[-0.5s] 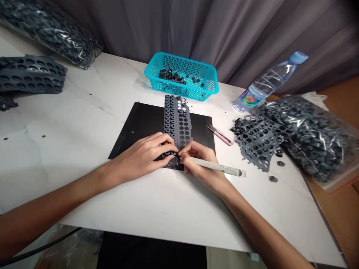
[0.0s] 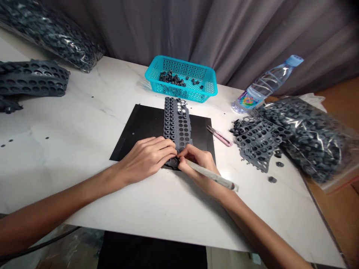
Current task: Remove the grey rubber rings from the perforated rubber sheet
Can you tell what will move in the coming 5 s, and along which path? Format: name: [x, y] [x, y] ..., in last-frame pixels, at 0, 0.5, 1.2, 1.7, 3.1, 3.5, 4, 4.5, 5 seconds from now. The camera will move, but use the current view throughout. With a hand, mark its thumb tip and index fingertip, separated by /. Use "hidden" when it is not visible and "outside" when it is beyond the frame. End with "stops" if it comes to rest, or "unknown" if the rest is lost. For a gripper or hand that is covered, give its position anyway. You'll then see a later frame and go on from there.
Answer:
white craft knife: [208, 173] [225, 162] [217, 163] [214, 163] [205, 167] [205, 167] [203, 172] [218, 162] [211, 161]
grey rubber ring: [169, 144] [165, 132] [169, 142] hidden hidden hidden hidden hidden hidden
grey rubber ring: hidden [167, 156] [167, 156] [167, 156] [166, 157] [167, 157] [165, 148] [164, 139] hidden
left hand: [174, 154]/[176, 158] [164, 131]/[169, 130] [167, 139]/[176, 140] [176, 74]/[185, 63] [167, 158]/[169, 159] [167, 159]/[169, 159] [164, 157]/[170, 166] [166, 135]/[169, 137] [175, 140]/[170, 146]
right hand: [180, 159]/[184, 163] [193, 146]/[193, 148] [186, 149]/[189, 150] [186, 152]/[187, 151] [178, 162]/[177, 161] [178, 161]/[177, 162] [176, 162]/[177, 166] [186, 148]/[187, 149] [186, 158]/[183, 155]

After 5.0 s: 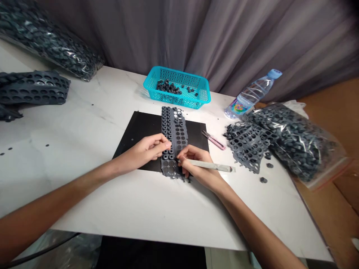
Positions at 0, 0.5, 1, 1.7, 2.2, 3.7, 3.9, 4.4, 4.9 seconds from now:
white craft knife: [206, 164] [207, 164] [206, 165] [204, 171] [210, 164] [205, 176] [206, 174] [215, 168] [213, 168]
grey rubber ring: [171, 156] [171, 157] [171, 157] [171, 158] [170, 158] hidden [157, 127] [164, 145] [166, 150]
left hand: [172, 145]/[167, 151] [172, 159]/[173, 156] [172, 160]/[173, 157] [169, 151]/[169, 154] [170, 160]/[171, 157] [170, 160]/[172, 165] [160, 128]/[160, 132] [164, 142]/[169, 144] [167, 144]/[176, 152]
right hand: [182, 162]/[180, 160] [182, 161]/[180, 160] [181, 161]/[180, 161] [178, 161]/[180, 165] [183, 162]/[183, 159] [176, 162]/[177, 167] [177, 163]/[177, 167] [186, 149]/[186, 152] [185, 149]/[185, 152]

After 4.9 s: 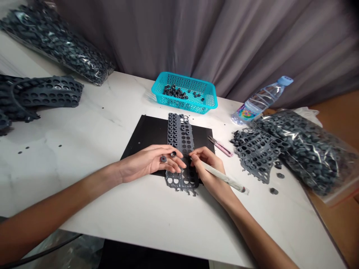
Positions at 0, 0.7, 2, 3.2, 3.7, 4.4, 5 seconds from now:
white craft knife: [220, 176] [214, 177] [208, 179] [206, 184] [207, 184] [215, 178] [214, 177]
grey rubber ring: hidden hidden [170, 166] [172, 167] [148, 121] [163, 148] [161, 151]
left hand: [174, 149]/[183, 157] [184, 80]/[186, 80] [168, 166]/[170, 167] [169, 167]/[172, 168] [151, 119]/[151, 122] [170, 142]/[166, 151] [177, 159]/[171, 159]
right hand: [192, 154]/[192, 157] [191, 156]/[189, 159] [179, 169]/[178, 172] [179, 171]/[178, 175] [179, 171]/[178, 174] [186, 169]/[184, 168] [187, 170]/[184, 169]

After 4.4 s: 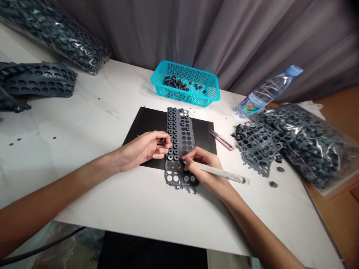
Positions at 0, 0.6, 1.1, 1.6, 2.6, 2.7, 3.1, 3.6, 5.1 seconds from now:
white craft knife: [217, 171] [215, 171] [215, 172] [214, 174] [218, 174] [227, 171] [219, 173] [215, 175] [220, 170]
left hand: [171, 135]/[167, 144] [178, 152]/[171, 153] [175, 159]/[178, 158] [177, 160]/[178, 160] [179, 152]/[175, 154] [178, 158]/[176, 158] [176, 160]/[177, 159] stops
right hand: [186, 162]/[185, 162] [187, 164]/[185, 163] [186, 164]/[184, 163] [186, 164]/[186, 167] [189, 163]/[188, 164] [192, 159]/[192, 160] [188, 166]/[186, 165] [185, 165]/[185, 167] [188, 164]/[187, 164]

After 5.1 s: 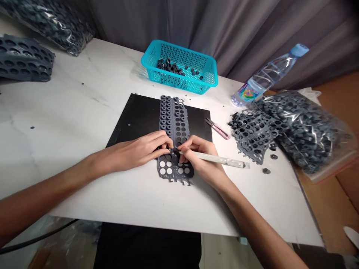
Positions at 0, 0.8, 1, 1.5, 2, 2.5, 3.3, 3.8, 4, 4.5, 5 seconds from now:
white craft knife: [215, 158] [211, 159] [211, 159] [207, 168] [223, 154] [219, 157] [217, 156] [216, 157] [218, 159] [213, 161] [212, 157]
grey rubber ring: [172, 150] [171, 151] [171, 150] [168, 143] [165, 135] [164, 142] [169, 141] [169, 141] [169, 139] hidden hidden
left hand: [168, 151]/[171, 150] [170, 150]/[170, 152] [169, 149]/[169, 151] [165, 147]/[167, 148] [164, 133]/[171, 133] [167, 136]/[174, 140] [168, 138]/[179, 142] [166, 130]/[179, 142] [166, 129]/[179, 141] [188, 45]/[190, 47] [171, 145]/[171, 143]
right hand: [183, 153]/[182, 153] [180, 154]/[178, 152] [180, 154]/[178, 154] [178, 155]/[179, 157] [190, 139]/[189, 142] [186, 141]/[185, 144] [185, 140]/[184, 144] [185, 141]/[185, 145] [187, 141]/[187, 145] [189, 141]/[188, 145] [180, 148]/[182, 148]

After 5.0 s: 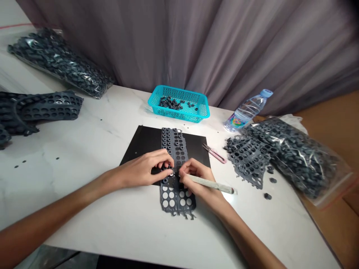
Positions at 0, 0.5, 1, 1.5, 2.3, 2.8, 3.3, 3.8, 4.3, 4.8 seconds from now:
white craft knife: [209, 184] [207, 182] [206, 183] [207, 185] [215, 183] [207, 180] [206, 180] [209, 181] [201, 203] [202, 205]
grey rubber ring: [172, 173] [171, 174] [172, 175] [174, 175] hidden hidden [162, 160] [166, 166] [170, 170] [172, 173]
left hand: [172, 172]/[172, 170] [171, 174]/[171, 175] [171, 174]/[171, 174] [171, 177]/[173, 177] [165, 151]/[164, 152] [172, 157]/[164, 160] [174, 163]/[171, 165] [163, 166]/[176, 164] [166, 171]/[180, 164] [175, 170]/[184, 166]
right hand: [180, 175]/[182, 175] [181, 177]/[179, 176] [181, 178]/[179, 178] [181, 178]/[180, 179] [185, 172]/[185, 171] [181, 174]/[180, 175] [181, 173]/[180, 174] [180, 170]/[180, 174] [179, 173]/[173, 170] [177, 177]/[173, 169]

